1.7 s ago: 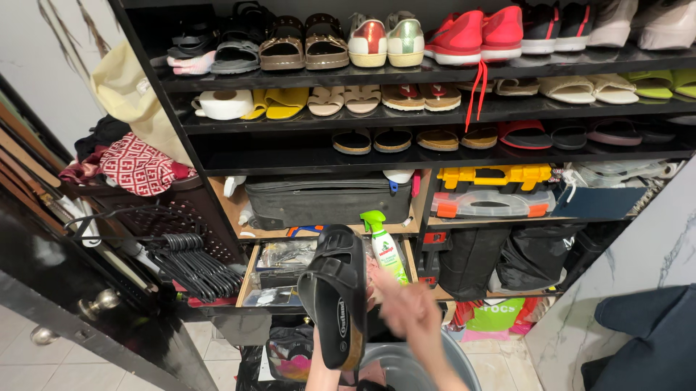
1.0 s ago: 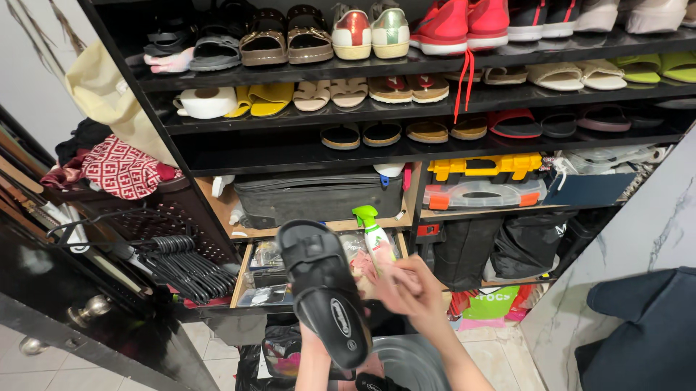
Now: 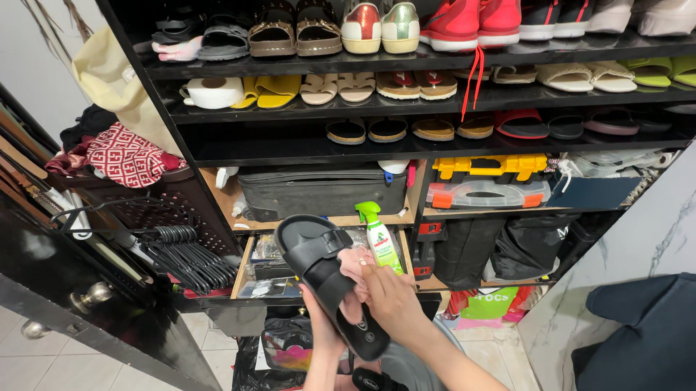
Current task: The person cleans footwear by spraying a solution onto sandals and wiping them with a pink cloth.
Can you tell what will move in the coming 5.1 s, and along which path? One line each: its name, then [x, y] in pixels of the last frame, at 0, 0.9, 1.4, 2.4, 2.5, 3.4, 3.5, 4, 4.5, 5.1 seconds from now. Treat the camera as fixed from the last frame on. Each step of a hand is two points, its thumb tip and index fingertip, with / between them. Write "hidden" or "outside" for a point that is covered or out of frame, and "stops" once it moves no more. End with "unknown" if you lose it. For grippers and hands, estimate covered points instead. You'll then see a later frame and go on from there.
black two-strap sandal: [329, 285] [333, 295] [358, 279] [372, 288] [374, 298] [372, 313] [373, 313] [381, 322] [374, 313] [377, 315]
pink cloth: [355, 277] [365, 303] [391, 288] [366, 277] [367, 288] [396, 295] [392, 292] [379, 262] [397, 291] [393, 276]
left hand: [301, 287]/[338, 269] [302, 285]/[345, 272] [354, 282]/[342, 263] [364, 290]/[363, 268] [363, 296]/[364, 279] [353, 291]/[381, 295] [352, 292]/[377, 294] [357, 294]/[382, 297] [349, 292]/[379, 295] [349, 293]/[376, 295]
right hand: [366, 293]/[366, 264] [364, 307]/[353, 294] [397, 288]/[386, 273] [376, 288]/[380, 240] [374, 284]/[380, 241] [396, 293]/[389, 259] [391, 282]/[391, 256] [388, 261]/[396, 250] [394, 290]/[384, 264] [398, 261]/[393, 249]

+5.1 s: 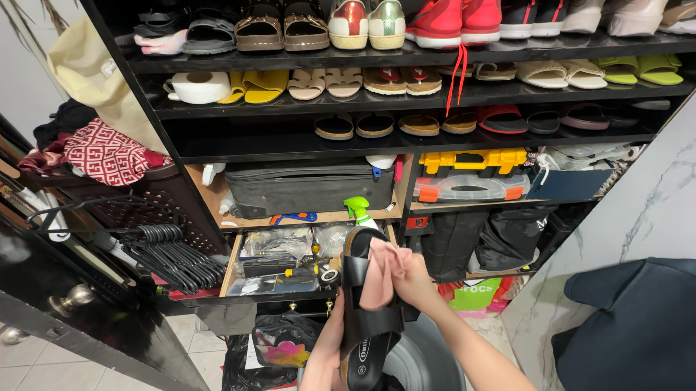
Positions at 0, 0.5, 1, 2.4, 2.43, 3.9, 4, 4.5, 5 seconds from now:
black two-strap sandal: [368, 311] [364, 305] [364, 308] [355, 311] [355, 311] [360, 288] [363, 278] [378, 256] [365, 281]
pink cloth: [383, 272] [421, 281] [383, 282] [423, 240] [427, 240] [401, 270] [407, 267] [400, 263] [413, 263]
left hand: [339, 290]/[366, 291] [331, 288]/[367, 291] [332, 291]/[366, 292] [328, 295]/[367, 304] [328, 295]/[368, 305] [307, 282]/[309, 278] [283, 285]/[296, 297] [319, 288]/[325, 276] [319, 264]/[351, 243]
right hand: [387, 256]/[382, 245] [424, 272]/[409, 253] [394, 291]/[380, 263] [423, 235]/[407, 228] [423, 237]/[407, 227] [402, 257]/[390, 264] [410, 248]/[396, 256] [408, 252]/[404, 248] [436, 250]/[442, 245]

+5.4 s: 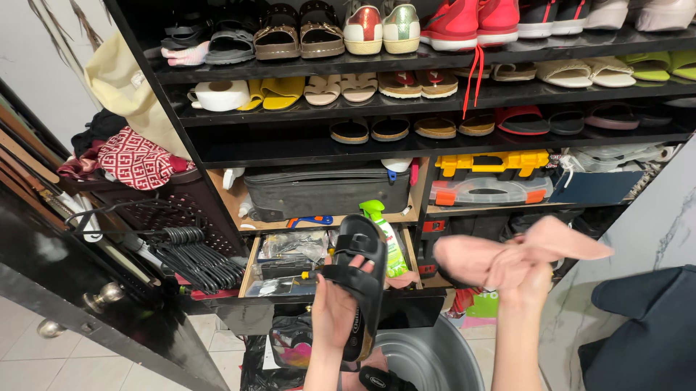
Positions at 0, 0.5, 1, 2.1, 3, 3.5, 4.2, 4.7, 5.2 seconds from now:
black two-strap sandal: [359, 282] [366, 279] [360, 277] [368, 279] [356, 294] [353, 281] [375, 288] [371, 284] [369, 279]
pink cloth: [513, 255] [366, 328] [369, 337] [384, 320] [378, 273] [373, 350] [410, 265] [397, 278] [389, 330]
left hand: [317, 274]/[333, 251] [316, 292]/[338, 261] [307, 294]/[332, 263] [332, 277]/[355, 264] [320, 283]/[335, 264] [313, 277]/[324, 256] [321, 284]/[344, 253] [326, 273]/[344, 246] [328, 280]/[344, 246]
right hand: [529, 247]/[515, 240] [373, 304]/[406, 265] [376, 315]/[402, 270] [389, 293]/[412, 254] [379, 252]/[398, 226] [375, 337]/[395, 301] [400, 242]/[428, 217] [396, 260]/[406, 236] [382, 305]/[405, 270]

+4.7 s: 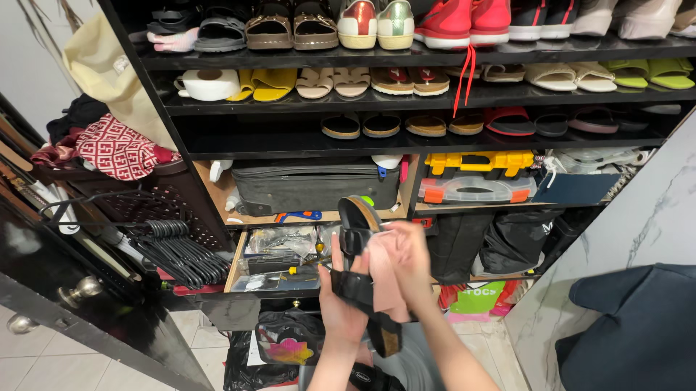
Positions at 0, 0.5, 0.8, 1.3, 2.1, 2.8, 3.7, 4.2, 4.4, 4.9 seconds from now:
black two-strap sandal: [361, 277] [359, 272] [355, 272] [355, 266] [353, 269] [354, 256] [349, 256] [363, 259] [361, 257] [349, 260]
pink cloth: [387, 272] [379, 323] [386, 313] [377, 323] [429, 275] [364, 304] [392, 286] [410, 288] [377, 300] [404, 311]
left hand: [316, 266]/[334, 240] [319, 273]/[335, 239] [338, 272]/[363, 240] [310, 268]/[319, 236] [319, 262]/[324, 232] [334, 261]/[339, 233] [322, 259]/[326, 230] [331, 266]/[340, 233] [329, 264]/[338, 231] [344, 297]/[333, 238]
right hand: [386, 253]/[397, 230] [371, 298]/[395, 264] [374, 289]/[389, 260] [370, 296]/[383, 268] [416, 250]/[427, 240] [377, 274]/[386, 274] [395, 256]/[399, 255] [399, 271]/[406, 251] [389, 275]/[400, 257] [399, 295]/[426, 265]

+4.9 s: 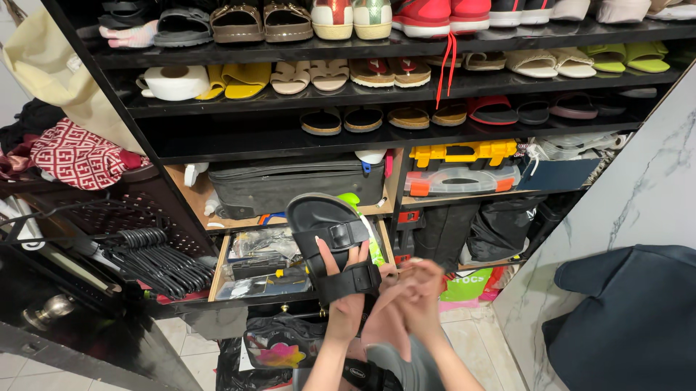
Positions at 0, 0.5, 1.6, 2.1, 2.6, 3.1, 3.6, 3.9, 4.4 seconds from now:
black two-strap sandal: [337, 264] [344, 268] [359, 276] [334, 278] [351, 286] [358, 294] [345, 298] [359, 304] [346, 295]
pink cloth: [396, 310] [389, 297] [367, 319] [390, 299] [364, 328] [361, 310] [361, 317] [396, 264] [393, 304]
left hand: [333, 305]/[319, 241] [395, 328]/[380, 281] [325, 278]/[359, 270] [308, 273]/[341, 254] [324, 281]/[364, 269] [310, 281]/[358, 268] [303, 281]/[358, 273] [313, 270]/[367, 269] [346, 311]/[375, 292]
right hand: [390, 294]/[416, 262] [371, 271]/[383, 254] [376, 282]/[370, 281] [398, 273]/[415, 258] [364, 302]/[353, 280] [358, 293]/[348, 274] [364, 295]/[355, 276] [405, 247]/[407, 233] [387, 285]/[393, 254]

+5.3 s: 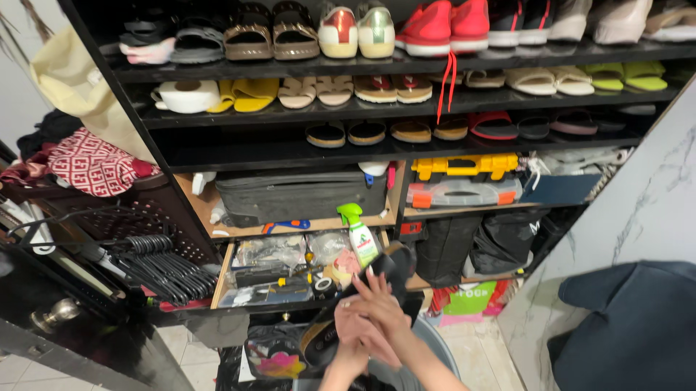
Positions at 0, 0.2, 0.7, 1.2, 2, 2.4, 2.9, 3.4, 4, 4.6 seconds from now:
black two-strap sandal: [357, 304] [346, 305] [359, 317] [322, 318] [322, 303] [333, 302] [339, 303] [335, 299] [337, 293] [351, 298]
pink cloth: [363, 329] [354, 332] [405, 307] [348, 287] [351, 321] [383, 254] [336, 288] [369, 330] [411, 298] [387, 302]
left hand: [383, 320]/[386, 300] [349, 304]/[367, 291] [319, 310]/[355, 295] [379, 326]/[372, 308] [384, 329]/[375, 305] [389, 342]/[364, 283] [307, 324]/[343, 276] [285, 289]/[314, 273] [306, 299]/[333, 283] [305, 304]/[341, 277]
right hand: [360, 313]/[350, 303] [363, 304]/[348, 297] [404, 287]/[400, 275] [354, 287]/[346, 264] [365, 317]/[345, 305] [409, 247]/[397, 239] [355, 287]/[346, 273] [373, 323]/[374, 308] [419, 287]/[412, 271] [375, 293]/[388, 290]

